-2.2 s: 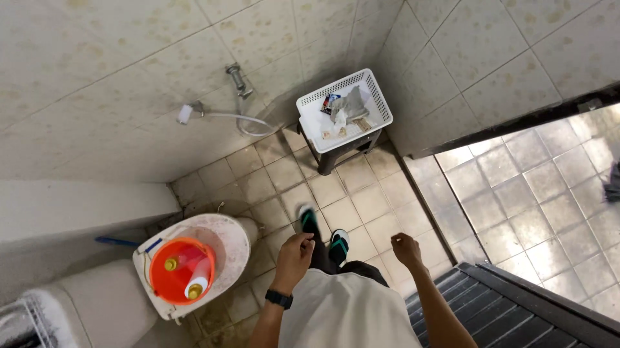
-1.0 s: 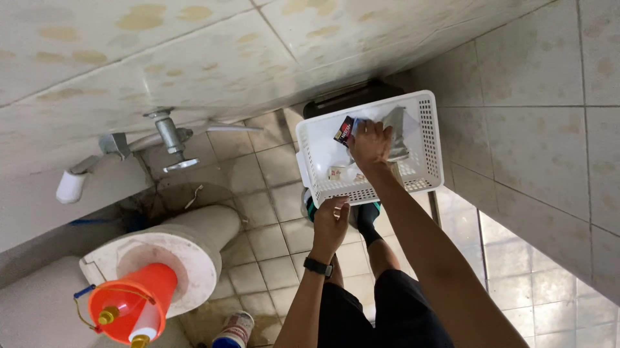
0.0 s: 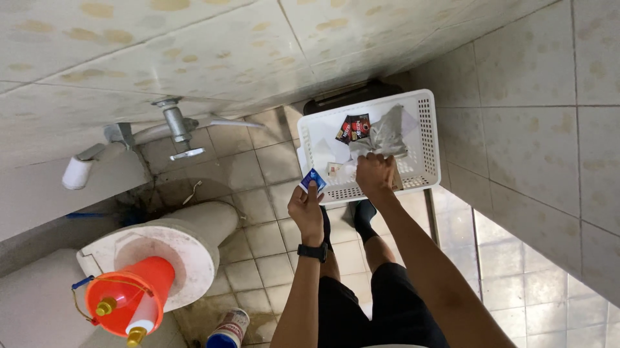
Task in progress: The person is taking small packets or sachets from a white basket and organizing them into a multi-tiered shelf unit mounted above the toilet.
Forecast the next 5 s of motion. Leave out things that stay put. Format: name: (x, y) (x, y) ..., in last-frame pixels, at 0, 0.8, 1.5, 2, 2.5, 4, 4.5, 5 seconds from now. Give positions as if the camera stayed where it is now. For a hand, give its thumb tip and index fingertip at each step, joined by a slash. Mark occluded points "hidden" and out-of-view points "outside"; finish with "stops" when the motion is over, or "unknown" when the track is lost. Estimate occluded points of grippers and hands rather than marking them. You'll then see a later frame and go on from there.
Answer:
blue sachet: (312, 182) (308, 190) (316, 188) (320, 199) (329, 194) outside outside outside
crumpled grey-white wipe: (387, 133) (386, 131) (389, 133) (385, 126) (386, 146) outside (383, 347) (319, 328)
left hand: (312, 186)/(313, 185) (309, 194)/(306, 188) (318, 188)/(315, 180) (320, 198)/(316, 190) (330, 193)/(327, 179) outside outside outside/(327, 319)
right hand: (360, 167)/(363, 164) (366, 157)/(360, 147) (391, 151)/(394, 158) (364, 141)/(377, 141) (397, 156)/(401, 159) outside outside outside

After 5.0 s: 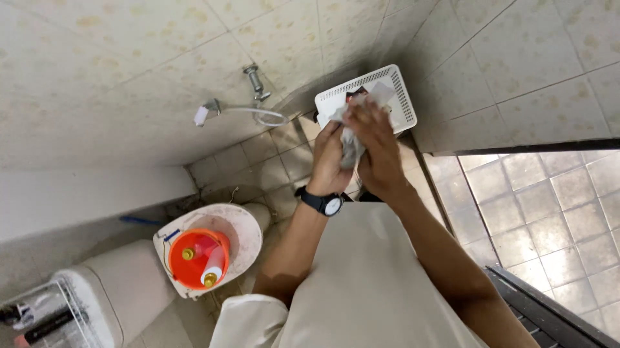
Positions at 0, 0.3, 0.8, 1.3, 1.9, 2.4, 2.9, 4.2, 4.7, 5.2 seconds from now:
blue sachet: (356, 132) (355, 137) (366, 135) (313, 210) outside outside outside hidden hidden hidden
crumpled grey-white wipe: (350, 140) (376, 137) (388, 110) (369, 106) stops
left hand: (351, 121)/(352, 112) (361, 126)/(359, 120) (356, 130)/(352, 127) (303, 219)/(297, 213) outside outside outside outside outside (145, 335)/(151, 322)
right hand: (367, 137)/(345, 117) (366, 135)/(370, 138) (384, 108)/(393, 104) (326, 208)/(320, 199) outside/(222, 341) outside outside outside outside (217, 303)/(217, 299)

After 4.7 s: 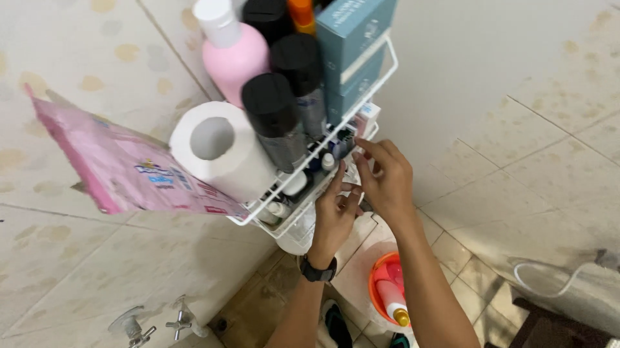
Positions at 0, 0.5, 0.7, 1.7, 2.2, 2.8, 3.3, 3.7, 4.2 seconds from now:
left hand: (353, 193)/(341, 163) (420, 335)/(420, 325) outside outside outside outside outside outside outside
right hand: (354, 155)/(353, 145) outside outside outside outside outside outside outside outside

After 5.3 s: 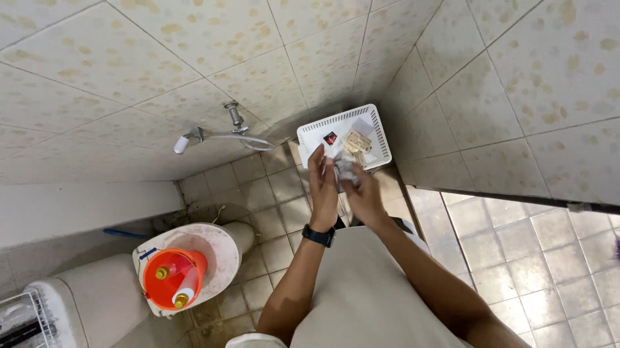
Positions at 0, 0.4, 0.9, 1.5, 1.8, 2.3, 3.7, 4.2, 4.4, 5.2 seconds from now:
black and red sachet: hidden hidden (329, 180) (327, 171) (340, 167) (331, 168) outside outside outside outside
crumpled grey-white wipe: (345, 172) (317, 197) (346, 161) (350, 178) (359, 176) (340, 164) (333, 148) stops
left hand: (328, 158)/(323, 145) (301, 156)/(317, 153) (328, 167)/(334, 165) (313, 166)/(319, 165) (328, 164)/(331, 160) (325, 171)/(328, 171) outside outside outside outside
right hand: (339, 181)/(338, 167) (321, 206)/(309, 186) (334, 168)/(338, 156) (343, 165)/(338, 159) (340, 170)/(338, 163) (346, 159)/(330, 150) outside outside outside outside

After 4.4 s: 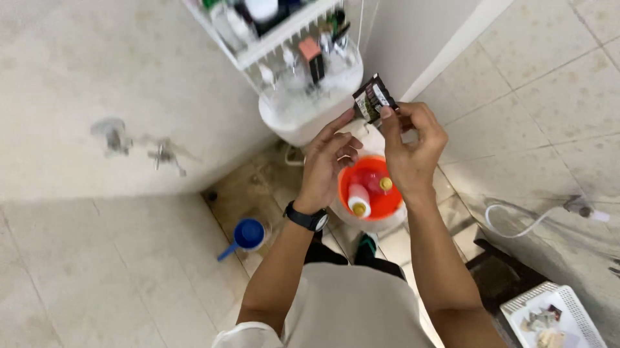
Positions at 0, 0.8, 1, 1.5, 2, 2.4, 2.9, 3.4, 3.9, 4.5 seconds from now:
black and red sachet: (374, 99) outside outside outside hidden hidden hidden hidden hidden hidden
black and red sachet: (554, 312) (554, 312) (554, 312) (554, 312) (554, 312) (554, 312) (554, 312) (554, 312) (534, 303) (546, 321)
left hand: (348, 136)/(350, 113) (325, 41)/outside (324, 44)/outside (323, 48)/outside (352, 153)/(356, 151) (385, 267)/(384, 264) outside (540, 342)/(543, 343) (535, 321)/(535, 318) (530, 312)/(528, 301)
right hand: (385, 107)/(388, 112) outside outside outside (382, 222)/(379, 217) (397, 335)/(394, 331) outside (529, 337)/(522, 334) (519, 300)/(524, 303) (521, 314)/(529, 317)

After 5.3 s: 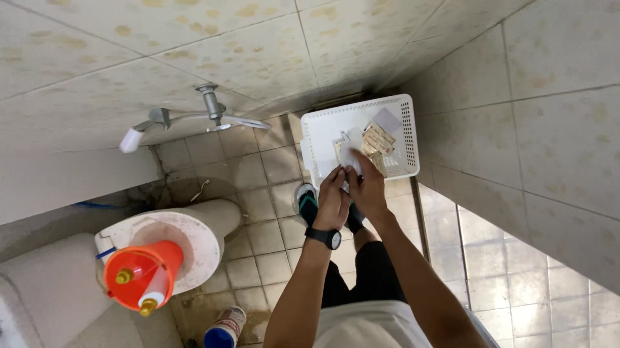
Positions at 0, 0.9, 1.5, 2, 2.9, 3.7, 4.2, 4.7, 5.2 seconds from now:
black and red sachet: hidden (335, 236) (317, 257) (300, 299) (353, 265) (322, 162) (315, 149) (319, 153) (320, 163)
crumpled grey-white wipe: (350, 159) (360, 246) (346, 272) (317, 338) (365, 246) (342, 161) (346, 149) (338, 149) (343, 147)
left hand: (342, 172)/(345, 162) (328, 232)/(335, 234) (316, 247)/(321, 237) (329, 272)/(342, 270) (351, 249)/(364, 242) (318, 161)/(323, 154) (314, 150)/(316, 145) (320, 156)/(318, 152) (320, 162)/(320, 155)
right hand: (350, 165)/(352, 148) (348, 243)/(347, 241) (320, 289)/(333, 267) outside/(301, 341) (374, 246)/(356, 228) (339, 152)/(351, 149) (360, 141)/(359, 140) (340, 146)/(344, 144) (342, 153)/(342, 153)

